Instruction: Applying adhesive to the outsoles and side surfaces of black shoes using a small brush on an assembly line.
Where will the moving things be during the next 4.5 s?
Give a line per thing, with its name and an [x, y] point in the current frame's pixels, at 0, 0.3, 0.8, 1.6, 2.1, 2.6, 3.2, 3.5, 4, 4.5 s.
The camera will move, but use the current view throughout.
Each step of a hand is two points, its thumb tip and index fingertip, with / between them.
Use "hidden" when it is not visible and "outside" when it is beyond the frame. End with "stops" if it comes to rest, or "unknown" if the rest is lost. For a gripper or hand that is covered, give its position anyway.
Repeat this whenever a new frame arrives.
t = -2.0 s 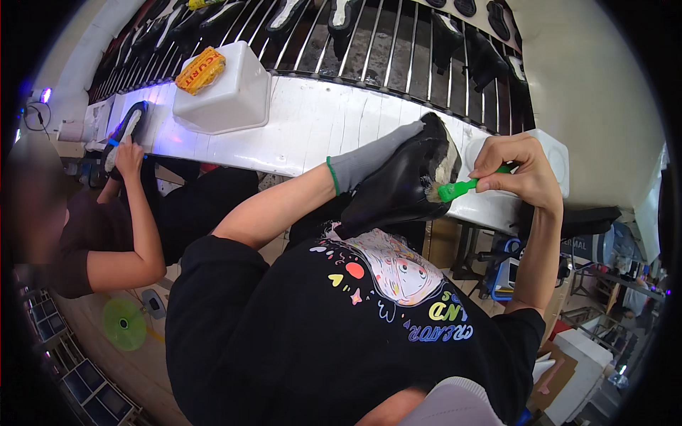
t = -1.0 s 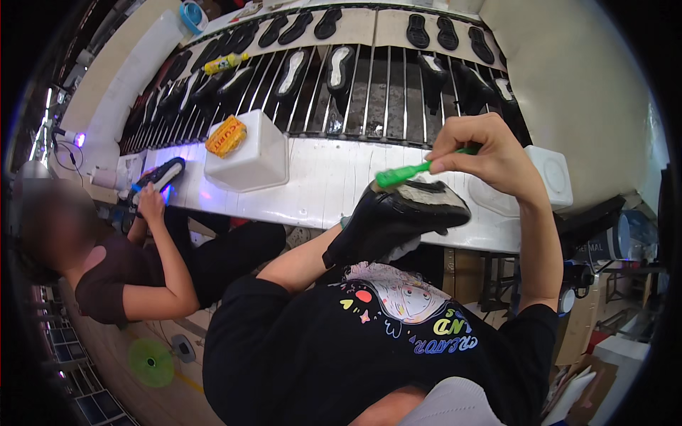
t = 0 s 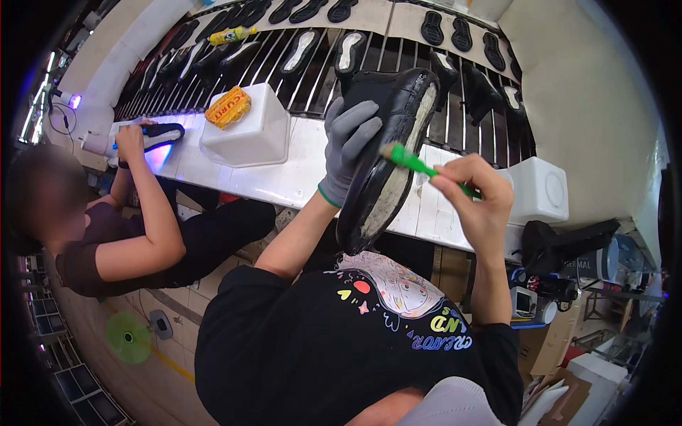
green adhesive brush: [428, 170] [421, 195] [490, 186] [491, 207] stops
black ankle boot: [386, 149] [389, 155] [316, 132] [350, 159] [392, 159] [372, 64] [365, 64] stops
left hand: [388, 144]/[376, 128] [396, 149]/[384, 128] [268, 126]/[282, 110] [309, 167]/[303, 154] [324, 182]/[331, 179] [335, 186]/[336, 183] [411, 210]/[410, 207] [437, 265]/[433, 260] [442, 259]/[438, 258] [438, 267]/[432, 261]
right hand: [434, 181]/[442, 176] [431, 201]/[440, 193] [493, 197]/[496, 198] [377, 227]/[377, 189] [405, 196]/[403, 182] [362, 84]/[369, 80] [341, 210]/[339, 190] [341, 213]/[340, 193] stops

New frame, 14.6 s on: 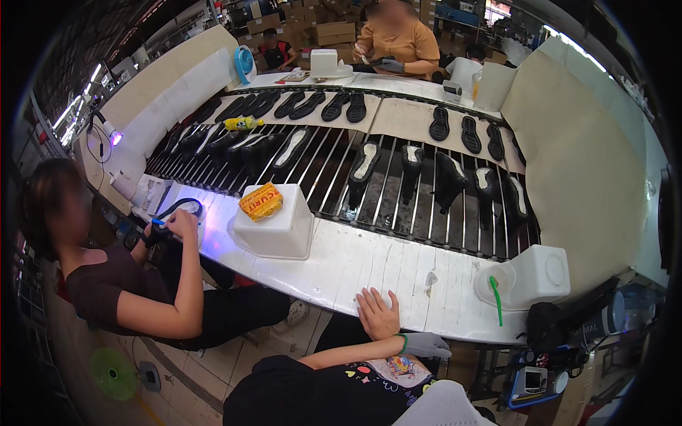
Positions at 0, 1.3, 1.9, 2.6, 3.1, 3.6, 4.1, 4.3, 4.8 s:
left hand: [450, 355]/[447, 352] [448, 357]/[438, 358] [451, 353]/[448, 347] [451, 355]/[449, 349] [436, 362]/[446, 357] [450, 359]/[447, 353] stops

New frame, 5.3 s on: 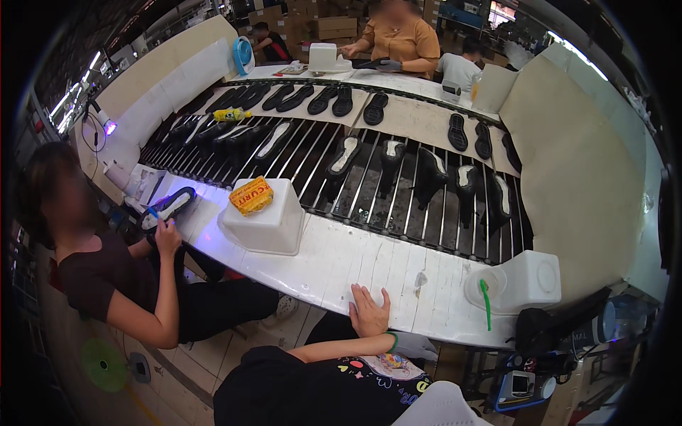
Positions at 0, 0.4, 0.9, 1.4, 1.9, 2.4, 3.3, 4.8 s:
black ankle boot: [429, 176] [429, 176] [429, 176] [428, 173] [428, 180] [416, 221] [378, 303] [396, 306]
left hand: [436, 357]/[432, 355] [427, 333]/[437, 321] [332, 282]/[308, 258] [363, 288]/[343, 259] [365, 286]/[345, 257] [392, 268]/[383, 245] [390, 317]/[377, 286] [397, 341]/[384, 306]
right hand: [352, 305]/[354, 287] [356, 304]/[356, 287] [409, 267]/[421, 249] [431, 174]/[433, 180] [432, 176]/[441, 182] [468, 231]/[461, 217] [490, 311]/[493, 308] [493, 307]/[490, 304]

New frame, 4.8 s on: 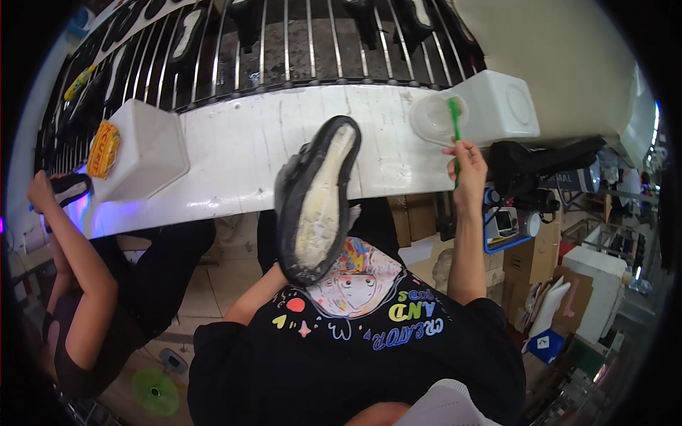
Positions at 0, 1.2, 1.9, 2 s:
green adhesive brush: [457, 136] [378, 180] [380, 131] [381, 130]
left hand: [349, 221]/[312, 187] [360, 208]/[318, 177] [371, 213]/[319, 178] [372, 213]/[320, 179]
right hand: [457, 144]/[452, 140] [387, 187]/[391, 187] [392, 146]/[397, 153] [391, 140]/[396, 148]

